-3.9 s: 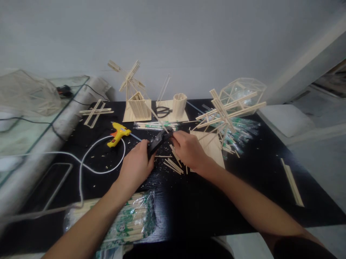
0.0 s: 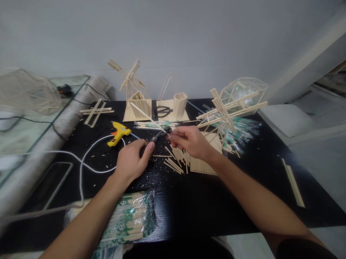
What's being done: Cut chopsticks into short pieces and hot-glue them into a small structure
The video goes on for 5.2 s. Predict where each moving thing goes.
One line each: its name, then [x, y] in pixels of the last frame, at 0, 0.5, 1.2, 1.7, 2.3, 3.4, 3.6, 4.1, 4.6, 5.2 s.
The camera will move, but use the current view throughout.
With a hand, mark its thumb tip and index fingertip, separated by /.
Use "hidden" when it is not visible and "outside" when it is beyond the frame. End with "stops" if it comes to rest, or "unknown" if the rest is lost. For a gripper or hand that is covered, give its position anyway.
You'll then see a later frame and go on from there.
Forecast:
black cutting pliers: [156, 139] [157, 140] [162, 153] [163, 154] [146, 132] [138, 129] [141, 130] [144, 131] [146, 133] [157, 148]
bare wooden chopstick: [153, 122] [154, 123] [169, 134] [170, 134] [168, 135] [159, 153] [160, 156] [159, 157] [161, 152] [166, 143]
left hand: [152, 144]/[147, 154] [153, 146]/[146, 155] [165, 154]/[153, 162] [165, 155]/[152, 165] [153, 139]/[147, 148] [152, 141]/[147, 145] [155, 142]/[150, 147] [156, 144]/[151, 148] [158, 146]/[154, 146] [167, 162]/[163, 142]
right hand: [167, 137]/[171, 143] [170, 139]/[171, 145] [170, 144]/[170, 146] [170, 144]/[173, 146] [166, 145]/[171, 147] [161, 155]/[162, 156] [157, 159]/[160, 158] [156, 164]/[157, 156] [157, 157]/[160, 155] [161, 145]/[163, 145]

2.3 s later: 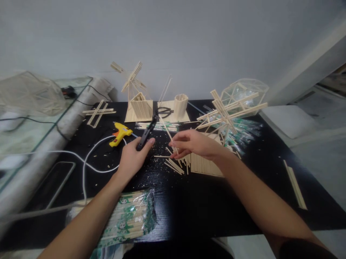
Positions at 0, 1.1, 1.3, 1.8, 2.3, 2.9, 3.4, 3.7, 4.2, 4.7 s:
black cutting pliers: [148, 132] [139, 129] [143, 131] [146, 132] [148, 134] [158, 148] [157, 150] [157, 150] [149, 137] [156, 141]
bare wooden chopstick: [169, 135] [160, 154] [161, 157] [160, 157] [162, 152] [167, 143] [166, 142] [166, 142] [173, 135] [167, 133]
left hand: [154, 140]/[148, 149] [153, 141]/[148, 146] [156, 143]/[151, 148] [157, 144]/[152, 148] [159, 146]/[155, 147] [167, 162]/[164, 143] [167, 163]/[164, 145] [167, 163]/[164, 147] [155, 145]/[152, 142] [156, 147]/[152, 141]
right hand: [167, 145]/[171, 147] [162, 155]/[163, 157] [158, 159]/[161, 159] [157, 164]/[158, 156] [158, 157]/[161, 155] [162, 146]/[164, 146] [161, 148]/[163, 148] [161, 149]/[162, 150] [171, 137]/[171, 140] [172, 139]/[170, 144]

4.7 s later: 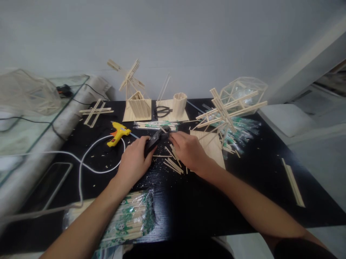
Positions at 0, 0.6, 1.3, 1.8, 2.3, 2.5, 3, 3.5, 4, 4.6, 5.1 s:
left hand: [154, 147]/[151, 141] [150, 152]/[146, 151] [155, 149]/[146, 152] [154, 146]/[147, 153] [155, 144]/[151, 145] [155, 144]/[150, 149] [155, 144]/[147, 152] [154, 144]/[147, 153] stops
right hand: [171, 138]/[169, 143] [171, 139]/[171, 146] [171, 142]/[172, 146] [175, 151]/[174, 149] [168, 140]/[169, 139] [170, 135]/[168, 137] [169, 135]/[169, 137] [169, 134]/[169, 135] [171, 134]/[171, 138] [170, 136]/[172, 142] [169, 138]/[173, 143]

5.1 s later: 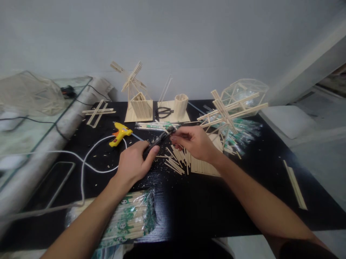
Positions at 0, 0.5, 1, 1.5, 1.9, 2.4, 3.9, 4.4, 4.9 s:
black cutting pliers: [159, 140] [161, 146] [164, 154] [164, 153] [158, 139] [155, 136] [150, 134] [150, 134] [154, 136]
bare wooden chopstick: [169, 133] [172, 138] [178, 143] [179, 142] [179, 141] [176, 143] [162, 150] [162, 150] [161, 153]
left hand: [156, 147]/[148, 156] [162, 151]/[150, 159] [166, 156]/[155, 163] [166, 155]/[152, 163] [158, 144]/[146, 157] [158, 145]/[149, 153] [154, 145]/[151, 147] [154, 145]/[152, 147] [156, 147]/[154, 150]
right hand: [171, 139]/[174, 144] [172, 140]/[173, 138] [173, 143]/[172, 147] [173, 142]/[176, 146] [174, 138]/[177, 143] [171, 145]/[175, 148] [168, 152]/[167, 149] [169, 151]/[168, 150] [168, 154]/[160, 153]

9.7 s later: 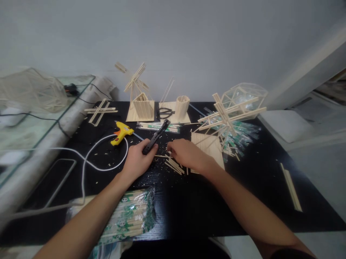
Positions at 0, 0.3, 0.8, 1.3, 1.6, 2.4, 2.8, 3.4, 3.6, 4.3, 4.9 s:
black cutting pliers: [156, 137] [156, 137] [155, 137] [155, 137] [154, 136] [150, 134] [122, 124] [124, 124] [125, 126] [137, 127] [146, 129]
chopstick pair in green-printed wrapper: hidden hidden hidden hidden hidden [164, 126] [154, 143] [155, 148] [157, 154] [162, 162] [165, 164]
left hand: [156, 146]/[151, 153] [156, 146]/[151, 153] [157, 146]/[152, 152] [157, 147]/[152, 153] [156, 146]/[151, 151] [153, 143]/[150, 149] [140, 131]/[139, 136] [137, 131]/[144, 138] [145, 134]/[143, 140] [153, 138]/[149, 145] [159, 143]/[153, 151]
right hand: [174, 153]/[170, 154] [171, 156]/[167, 157] [171, 155]/[167, 155] [170, 160]/[166, 161] [168, 156]/[165, 158] [178, 136]/[173, 136] [172, 159]/[172, 160] [171, 170]/[170, 171] [170, 173]/[170, 174] [167, 178]/[167, 184] [167, 179]/[167, 185]

